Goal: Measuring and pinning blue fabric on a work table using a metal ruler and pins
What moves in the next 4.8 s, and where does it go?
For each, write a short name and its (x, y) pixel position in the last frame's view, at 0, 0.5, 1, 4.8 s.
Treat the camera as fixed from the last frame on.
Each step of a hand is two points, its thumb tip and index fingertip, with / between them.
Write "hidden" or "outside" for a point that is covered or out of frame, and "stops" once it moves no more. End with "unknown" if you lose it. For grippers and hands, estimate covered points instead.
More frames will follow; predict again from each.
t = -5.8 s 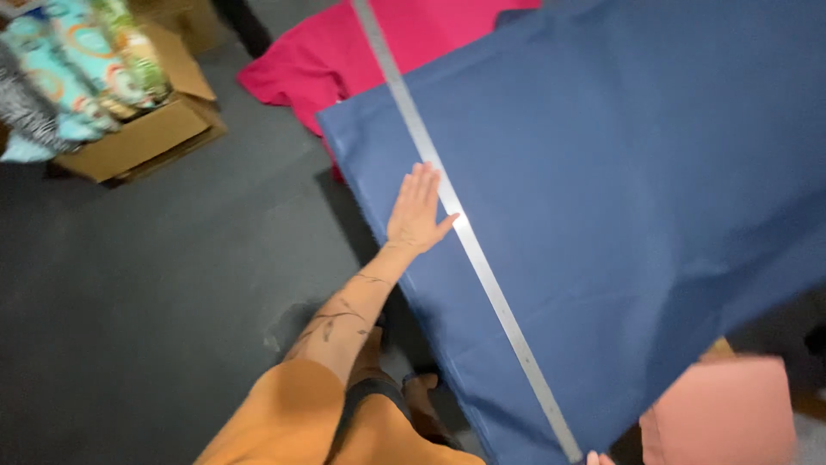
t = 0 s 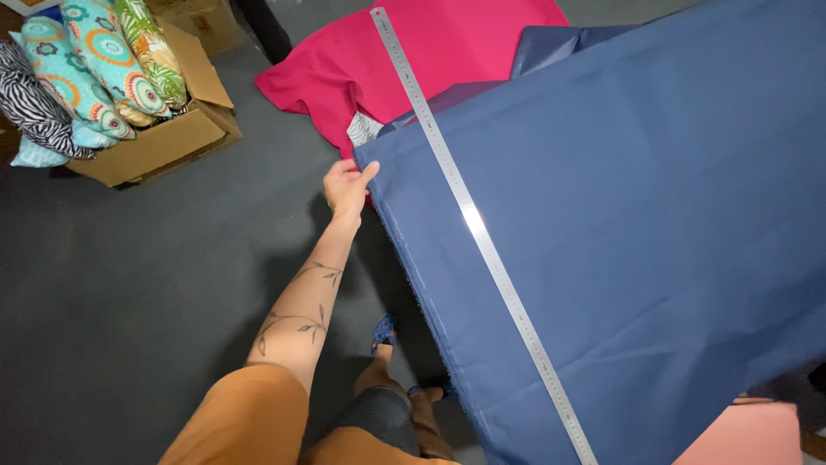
long metal ruler: hidden (471, 236) (482, 235) (472, 197)
left hand: (380, 165)/(358, 162) (484, 229)/(461, 168) (492, 240)/(476, 168) (495, 233)/(464, 164)

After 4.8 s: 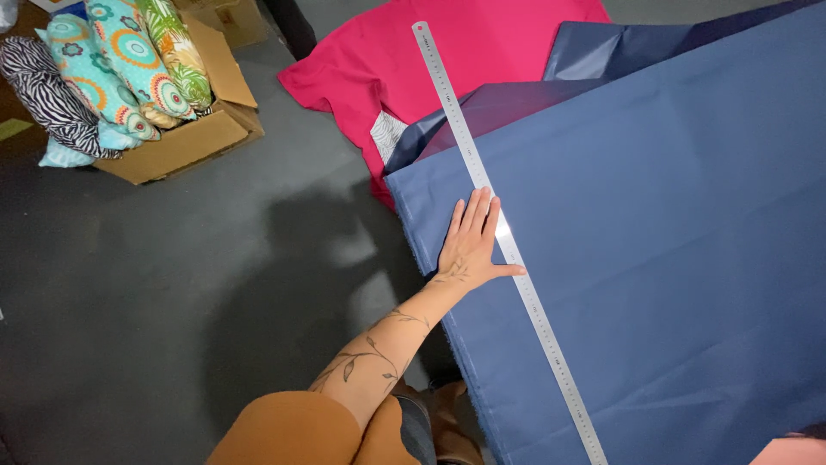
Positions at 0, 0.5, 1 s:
long metal ruler: (503, 232) (501, 242) (520, 255)
left hand: (527, 272)/(497, 197) (522, 274)/(497, 202) (540, 271)/(526, 213)

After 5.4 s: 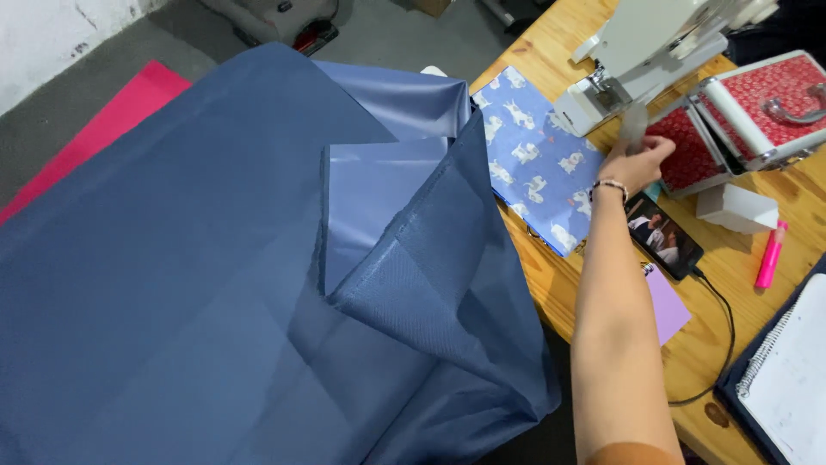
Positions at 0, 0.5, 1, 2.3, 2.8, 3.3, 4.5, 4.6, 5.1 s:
clear plastic pin case: (632, 129) (529, 306) outside outside outside outside outside outside outside
right hand: (627, 145)/(646, 144) (491, 321)/(515, 289) outside outside outside outside outside outside outside

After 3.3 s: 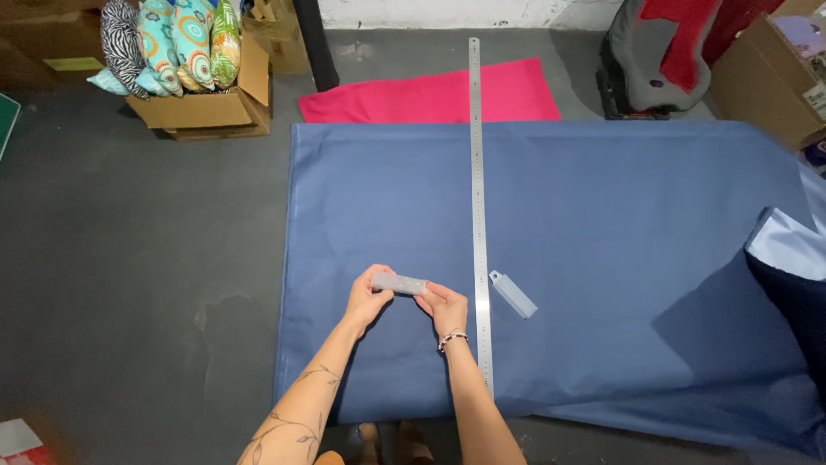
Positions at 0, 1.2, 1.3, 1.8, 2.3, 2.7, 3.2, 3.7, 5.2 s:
large blue fabric: (549, 265) (549, 265) (549, 265) (549, 265) (549, 265) (549, 265) (452, 247) stops
clear plastic pin case: (399, 283) (407, 284) (408, 291) (558, 272) stops
left hand: (390, 295)/(394, 275) (410, 306)/(402, 284) (410, 310)/(404, 288) (408, 313)/(414, 300) (405, 319)/(411, 299) (363, 310)/(374, 302) (308, 287)/(305, 278) (308, 288)/(303, 285) (302, 284)/(308, 290)
right hand: (423, 289)/(425, 281) (415, 304)/(429, 272) (397, 314)/(413, 278) (551, 273)/(572, 270) (431, 286)/(440, 277) (453, 289)/(451, 285) (468, 290)/(465, 283) (302, 306)/(305, 302) (296, 297)/(314, 306)

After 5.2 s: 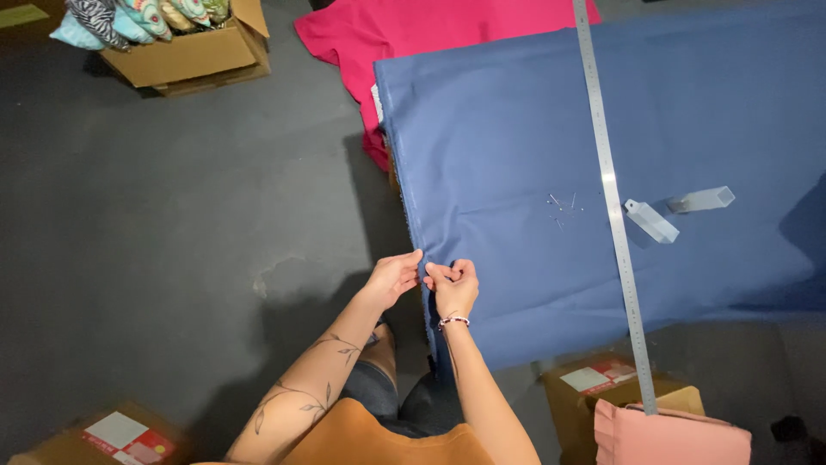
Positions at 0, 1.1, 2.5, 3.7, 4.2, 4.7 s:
large blue fabric: (607, 187) (609, 179) (571, 127) (569, 126) (567, 127) (589, 150)
left hand: (424, 251)/(420, 253) (417, 254)/(412, 263) (389, 101)/(387, 106) (391, 105)/(388, 103) (393, 94)/(388, 108) (387, 98)/(385, 107)
right hand: (428, 266)/(449, 271) (557, 228)/(560, 227) (509, 259)/(509, 262) (389, 109)/(392, 109) (392, 102)/(395, 101) (424, 123)/(435, 130)

